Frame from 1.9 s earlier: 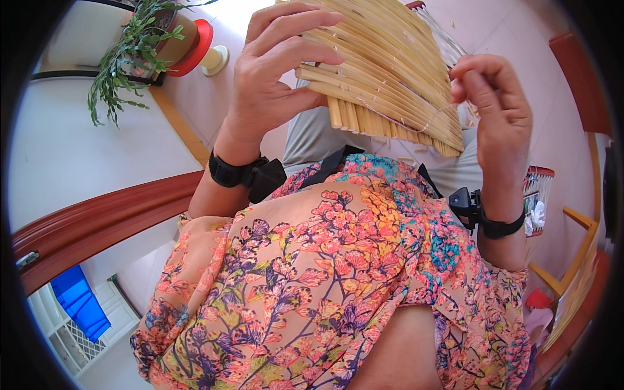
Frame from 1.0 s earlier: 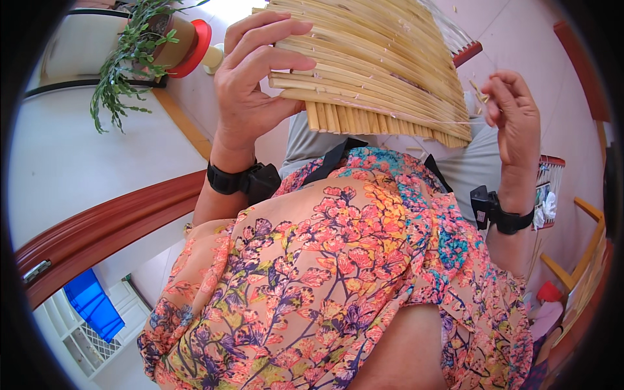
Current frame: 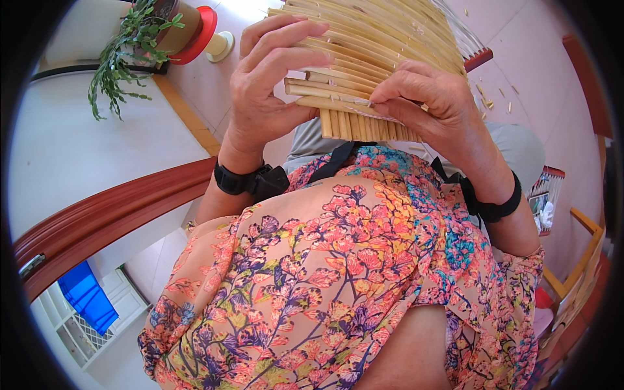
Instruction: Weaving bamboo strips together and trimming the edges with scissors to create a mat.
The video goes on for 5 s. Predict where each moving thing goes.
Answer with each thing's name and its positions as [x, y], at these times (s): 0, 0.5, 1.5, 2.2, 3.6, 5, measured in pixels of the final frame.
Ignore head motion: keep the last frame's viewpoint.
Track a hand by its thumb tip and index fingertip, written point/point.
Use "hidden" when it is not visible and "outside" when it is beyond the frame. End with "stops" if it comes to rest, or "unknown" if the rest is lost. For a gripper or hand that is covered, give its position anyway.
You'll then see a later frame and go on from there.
bamboo strip mat: [375, 54] [358, 53] [378, 39] [337, 50] [344, 68] [343, 63]
needle with pink thread: [365, 103] [420, 107] [362, 123] [325, 129] [319, 119] [304, 116]
left hand: [336, 89]/[334, 62] [309, 114]/[257, 57] [274, 110]/[291, 113] [235, 115]/[252, 113] [275, 118]/[295, 129] [274, 114]/[295, 127]
right hand: [387, 103]/[386, 96] [426, 46]/[425, 44] [389, 108]/[387, 104] [370, 108]/[368, 104] [333, 107]/[333, 103] [325, 100]/[315, 95]

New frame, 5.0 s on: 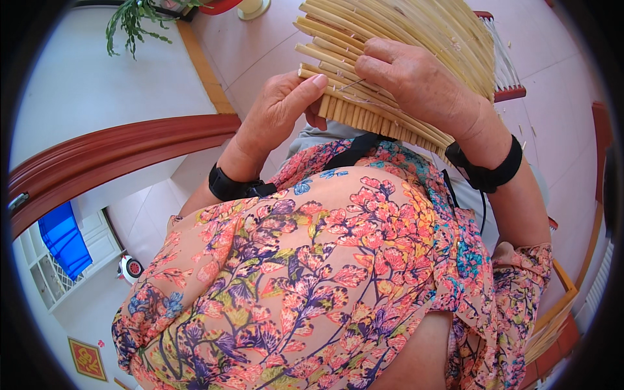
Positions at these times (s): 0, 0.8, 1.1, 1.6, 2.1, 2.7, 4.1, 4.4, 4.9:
bamboo strip mat: [405, 47] [399, 46] [401, 47] [406, 55] [406, 58] [407, 53] [420, 41] [428, 39] [430, 41]
needle with pink thread: [351, 85] [353, 85] [354, 88] [347, 85] [346, 87] [344, 96] [395, 73] [430, 100] [414, 116]
left hand: [321, 73]/[335, 93] [319, 75]/[331, 98] [319, 73]/[331, 97] [320, 79]/[330, 100] [322, 80]/[329, 101] [325, 83]/[333, 105] [346, 52]/[360, 78] [334, 49]/[314, 22] [350, 90]/[357, 80]
right hand: [376, 76]/[369, 68] [382, 76]/[375, 65] [379, 77]/[374, 65] [371, 71]/[370, 63] [368, 74]/[367, 67] [363, 87]/[362, 78] [416, 33]/[413, 34] [527, 83]/[512, 85] [473, 110]/[460, 84]

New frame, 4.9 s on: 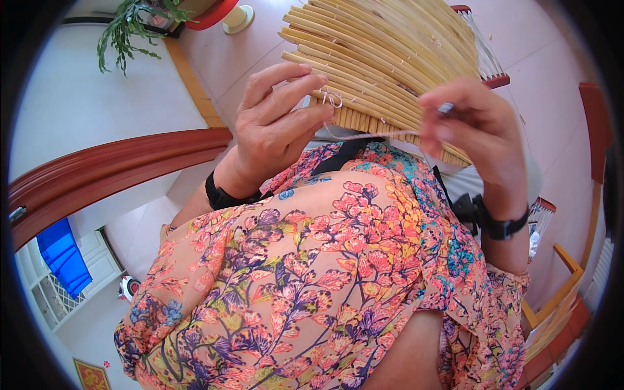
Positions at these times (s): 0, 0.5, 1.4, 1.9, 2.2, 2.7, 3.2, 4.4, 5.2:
bamboo strip mat: [385, 60] [386, 61] [384, 50] [386, 49] [377, 63] [371, 67] [362, 72] [384, 110] [397, 74]
needle with pink thread: [380, 135] [342, 130] [330, 107] [335, 100] [347, 93] [344, 71] [356, 61] [384, 91] [391, 75]
left hand: [321, 113]/[325, 104] [318, 116]/[317, 109] [329, 140]/[326, 129] [332, 139]/[329, 129] [332, 145]/[329, 133] [319, 133]/[323, 119] [299, 68]/[301, 53] [332, 125]/[338, 121] [318, 63]/[298, 7]
right hand: [439, 124]/[425, 98] [368, 117]/[369, 110] [339, 89]/[336, 80] [337, 80]/[344, 73] [351, 46]/[357, 41] [374, 14]/[370, 16] outside outside [478, 40]/[473, 39]

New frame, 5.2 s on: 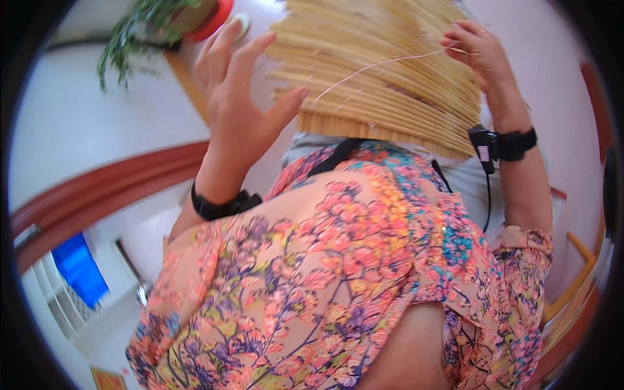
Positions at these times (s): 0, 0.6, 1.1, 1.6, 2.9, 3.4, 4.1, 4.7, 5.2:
bamboo strip mat: [378, 66] [416, 41] [406, 51] [411, 35] stops
needle with pink thread: [380, 63] hidden hidden [353, 31] [352, 44] [341, 51] outside [475, 44] [567, 105]
red-handled scissors: hidden [560, 210] [543, 190] [550, 210] [367, 74] [361, 72] [507, 95] [542, 196] hidden
left hand: [298, 65]/[270, 13] [300, 71]/[300, 63] [293, 56]/[286, 49] [339, 28]/[329, 24] [358, 28]/[357, 27] [356, 27]/[351, 26] outside outside/[466, 2] [572, 116]/[566, 100]
right hand: [465, 20]/[459, 20] [553, 92]/[544, 86] [543, 165]/[537, 165] [553, 206]/[552, 203] [368, 105]/[385, 58] [364, 103]/[383, 62] [489, 96]/[497, 67] [546, 194]/[545, 204] [576, 163]/[581, 158]

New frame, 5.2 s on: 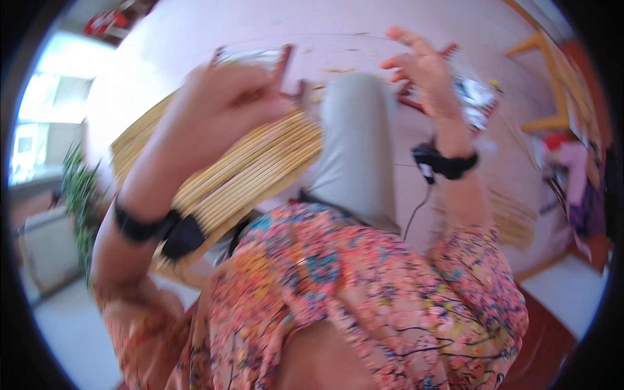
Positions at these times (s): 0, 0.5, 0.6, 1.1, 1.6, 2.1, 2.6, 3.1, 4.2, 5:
bamboo strip mat: [222, 164] [222, 164] [222, 164] [222, 164] [222, 164] [222, 164] [214, 172] [203, 186] [213, 182] [216, 183]
needle with pink thread: [218, 148] [303, 60] [294, 91] [286, 79] [278, 99] [410, 53] hidden hidden hidden hidden
left hand: [245, 124]/[233, 124] [260, 37]/[267, 54] [246, 60]/[257, 75] [235, 71]/[248, 88] [207, 83]/[231, 103] [132, 172]/[142, 173] [124, 236]/[120, 226] [116, 255]/[126, 245] [110, 230]/[94, 218] [128, 234]/[115, 222]
right hand: [390, 59]/[392, 45] [343, 66]/[321, 63] [335, 70]/[315, 69] [337, 74]/[320, 75] [317, 84]/[300, 90] [434, 22]/[426, 23] [487, 62]/[485, 63] [496, 88]/[494, 89] [464, 106]/[465, 104] [431, 72]/[435, 67]

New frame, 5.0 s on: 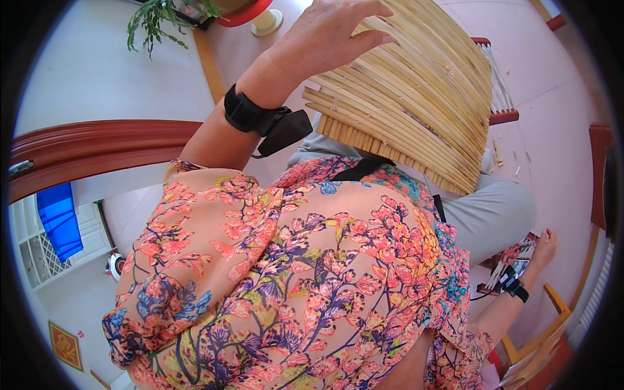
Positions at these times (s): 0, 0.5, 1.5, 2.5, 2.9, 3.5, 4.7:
bamboo strip mat: [409, 88] [415, 87] [463, 13] [481, 83] [474, 72] [478, 62] [492, 63]
left hand: [383, 35]/[388, 12] [354, 16]/outside unknown
right hand: [545, 228]/[549, 229] [546, 224]/[551, 226] [546, 179]/[558, 165] [519, 155]/[510, 151] [534, 183]/[530, 178] [501, 153]/[497, 158] [515, 96]/[540, 90]

